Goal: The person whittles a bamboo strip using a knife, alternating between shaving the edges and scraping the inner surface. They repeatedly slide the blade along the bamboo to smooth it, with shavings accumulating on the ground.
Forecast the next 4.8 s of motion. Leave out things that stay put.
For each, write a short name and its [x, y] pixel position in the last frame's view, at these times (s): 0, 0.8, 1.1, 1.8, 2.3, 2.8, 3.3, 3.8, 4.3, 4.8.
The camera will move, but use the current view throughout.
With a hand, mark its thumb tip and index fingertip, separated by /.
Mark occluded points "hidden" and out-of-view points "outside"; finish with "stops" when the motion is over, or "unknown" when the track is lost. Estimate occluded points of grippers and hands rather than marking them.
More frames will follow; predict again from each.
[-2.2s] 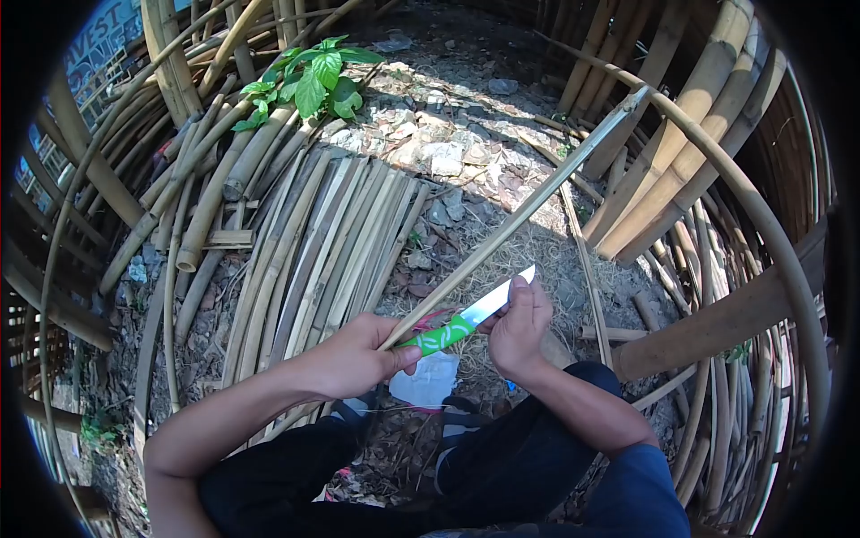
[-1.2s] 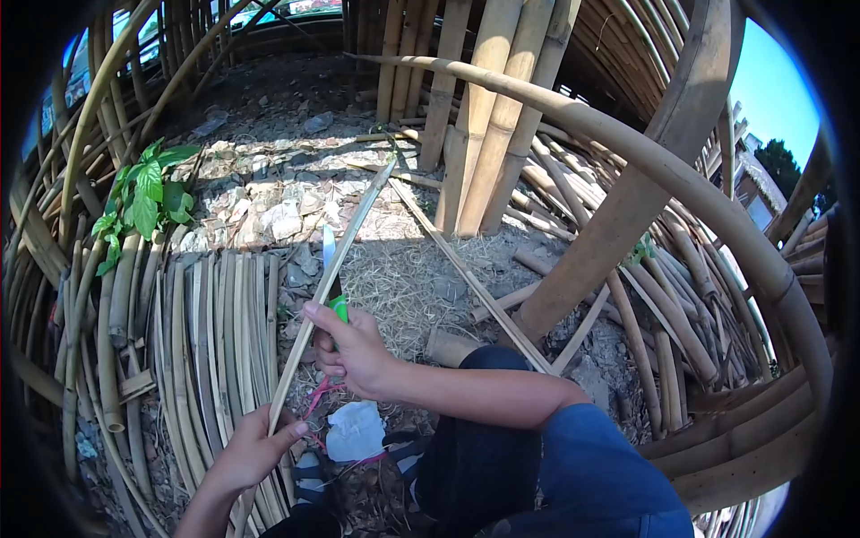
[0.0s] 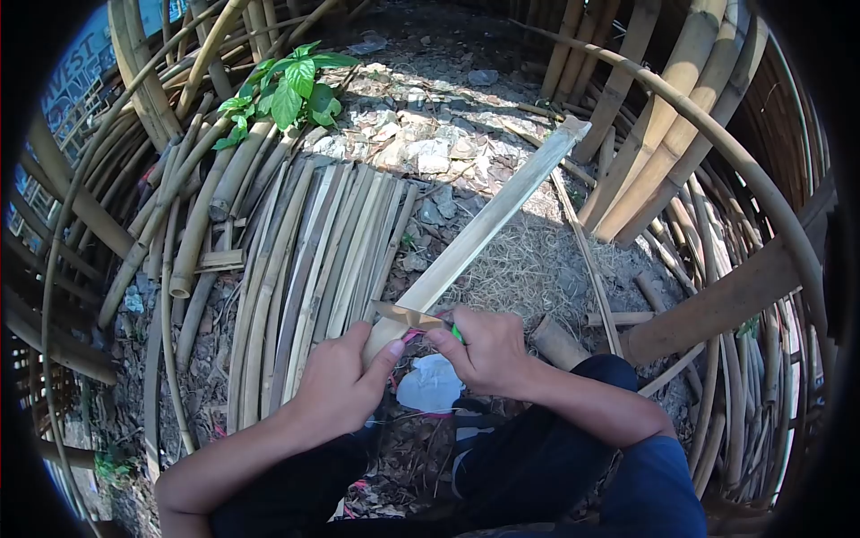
flat bamboo strip: [450, 264] [436, 260] [424, 257] [417, 272] [407, 287] [411, 258] [445, 287] [440, 280] [432, 276] [420, 279]
green-handled knife: [447, 328] [488, 292] [544, 226] [536, 214] [573, 198] [477, 277] [421, 354] [427, 350] [439, 330] [506, 249]
left hand: [396, 345]/[372, 355] [385, 347]/[361, 363] [369, 347]/[340, 370] [360, 357]/[342, 371] [349, 366]/[322, 381] [360, 334]/[337, 354] [389, 356]/[375, 372] [388, 355]/[367, 375] [383, 349]/[362, 372] [369, 352]/[352, 382]
right hand: [428, 337]/[461, 336] [461, 298]/[504, 299] [524, 226]/[552, 243] [525, 216]/[545, 229] [566, 202]/[582, 222] [466, 282]/[477, 302] [404, 364]/[435, 356] [409, 360]/[438, 352] [423, 337]/[457, 331] [488, 264]/[512, 273]

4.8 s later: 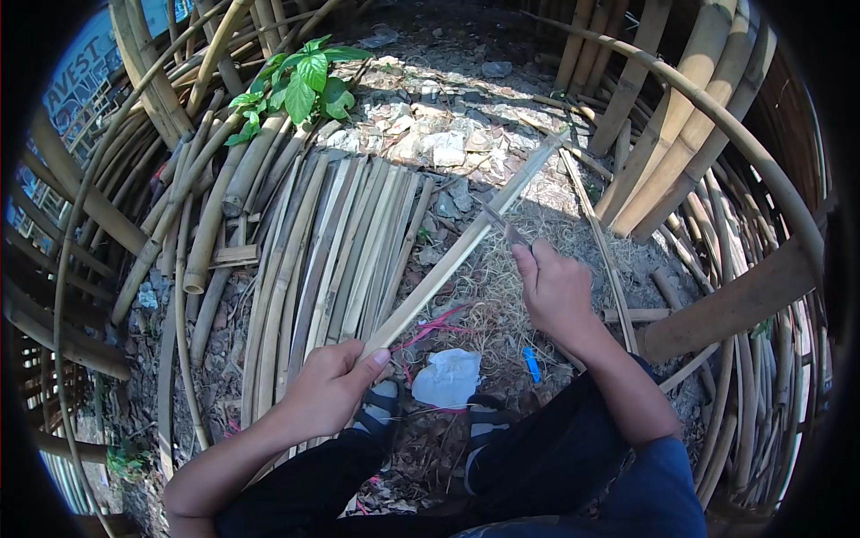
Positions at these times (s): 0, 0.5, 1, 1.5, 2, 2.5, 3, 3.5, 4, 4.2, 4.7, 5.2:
flat bamboo strip: [437, 277] [451, 275] [435, 288] [437, 296] [433, 300] [444, 291] [448, 297] [460, 319] [453, 297] [457, 296] [430, 279] [454, 300]
green-handled knife: [524, 246] [518, 261] [563, 206] [563, 213] [560, 226] [579, 210] [578, 203] [601, 199] [578, 204] [567, 210] stops
left hand: [384, 352]/[367, 381] [382, 359]/[369, 392] [369, 367]/[354, 399] [373, 374]/[360, 404] [370, 372]/[356, 404] [375, 371]/[362, 397] [378, 373]/[353, 395] [371, 376]/[366, 430] [381, 368]/[373, 400] [385, 374]/[367, 401] [367, 360]/[348, 384] [383, 374]/[354, 389]
right hand: [507, 262]/[531, 271] [503, 267]/[522, 275] [554, 207]/[568, 218] [543, 220]/[561, 228] [542, 220]/[567, 242] [564, 192]/[560, 230] [557, 196]/[548, 209] [578, 192]/[571, 204] [562, 207]/[558, 215] [556, 213]/[557, 219] [551, 212]/[554, 216] [543, 209]/[553, 215]

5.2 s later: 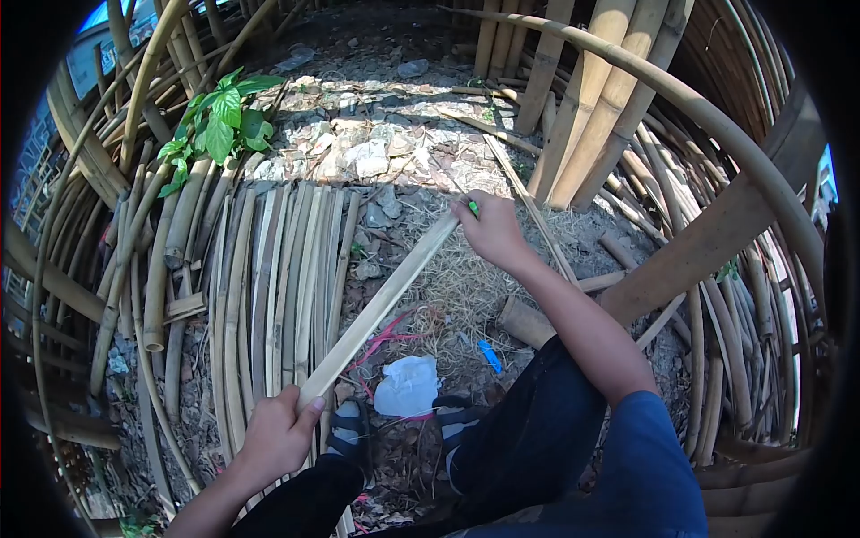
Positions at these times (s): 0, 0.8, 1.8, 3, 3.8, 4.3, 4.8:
flat bamboo strip: [370, 316] [352, 305] [380, 318] [343, 316] [362, 316] stops
green-handled knife: [470, 202] [551, 183] [381, 354] [406, 314] [370, 368] [363, 388] [362, 383]
left hand: [316, 400]/[296, 418] [312, 389]/[288, 400] [345, 405]/[332, 400] [319, 395]/[301, 408] [335, 401]/[314, 407] stops
right hand: [449, 204]/[464, 207] [540, 183]/[554, 201] [362, 355]/[383, 389] [398, 313]/[409, 353] [356, 368]/[382, 400] [349, 390]/[377, 417] [351, 381]/[379, 413]

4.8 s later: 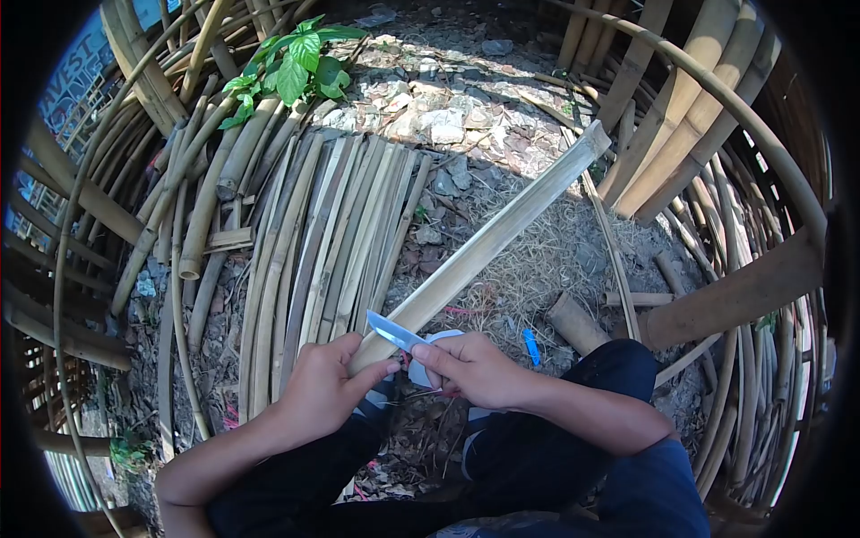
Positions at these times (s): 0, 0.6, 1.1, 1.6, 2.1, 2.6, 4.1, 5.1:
flat bamboo strip: [446, 282] [442, 279] [428, 281] [425, 273] [457, 281] [455, 277] [452, 272] [456, 257]
green-handled knife: [427, 350] [440, 331] [510, 259] [501, 277] [433, 344] [446, 329] [528, 247] [507, 278]
left hand: [390, 369]/[364, 373] [388, 364]/[355, 372] [375, 370]/[350, 373] [378, 359]/[356, 363] [394, 358]/[383, 365] [393, 352]/[384, 363] [378, 354]/[357, 380] [366, 356]/[348, 377]
right hand: [418, 345]/[436, 384] [431, 328]/[444, 363] [510, 253]/[515, 296] [486, 285]/[498, 299] [411, 348]/[447, 339] [417, 336]/[459, 332] [506, 244]/[536, 266] [494, 286]/[515, 289]

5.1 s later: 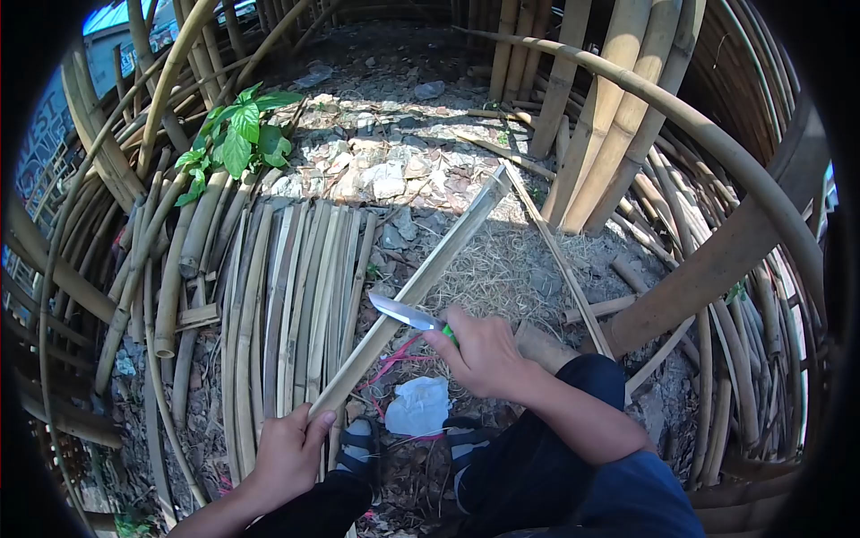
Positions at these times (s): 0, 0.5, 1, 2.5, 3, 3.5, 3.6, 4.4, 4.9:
flat bamboo strip: [394, 315] [383, 324] [379, 322] [377, 329] [352, 326] [378, 315] [381, 312] [381, 310] [371, 308]
green-handled knife: [441, 327] [439, 316] [453, 278] [452, 274] [558, 228] [484, 260] [452, 288] [413, 343] [435, 308]
left hand: [327, 415]/[316, 435] [325, 419]/[315, 441] [322, 418]/[311, 441] [321, 417]/[311, 440] [304, 417]/[298, 441] [321, 409]/[314, 431] [324, 407]/[315, 426] [319, 408]/[317, 388] [309, 406]/[310, 397]
right hand: [428, 337]/[452, 334] [423, 324]/[452, 320] [444, 285]/[470, 282] [442, 281]/[468, 278] [556, 218]/[562, 242] [469, 259]/[490, 277] [436, 291]/[461, 303] [392, 359]/[432, 349] [411, 323]/[448, 319]

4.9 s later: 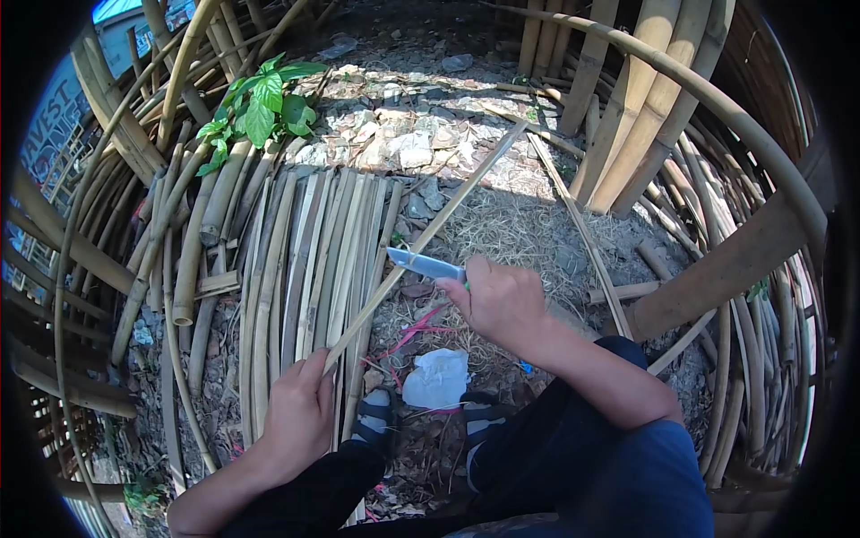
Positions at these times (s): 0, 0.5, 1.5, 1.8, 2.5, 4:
flat bamboo strip: [396, 273] [405, 291] [387, 290] [385, 292] [387, 289] [396, 297]
green-handled knife: [464, 276] [435, 326] [449, 296] [469, 260] [486, 239] [511, 215]
left hand: [327, 373]/[328, 363] [332, 388]/[333, 373] [312, 386]/[313, 367] [309, 390]/[310, 375] [308, 389]/[310, 376] [319, 394]/[315, 396]
right hand: [438, 289]/[475, 287] [422, 326]/[457, 323] [435, 299]/[469, 303] [459, 265]/[485, 280] [476, 241]/[504, 251] [498, 216]/[521, 233]

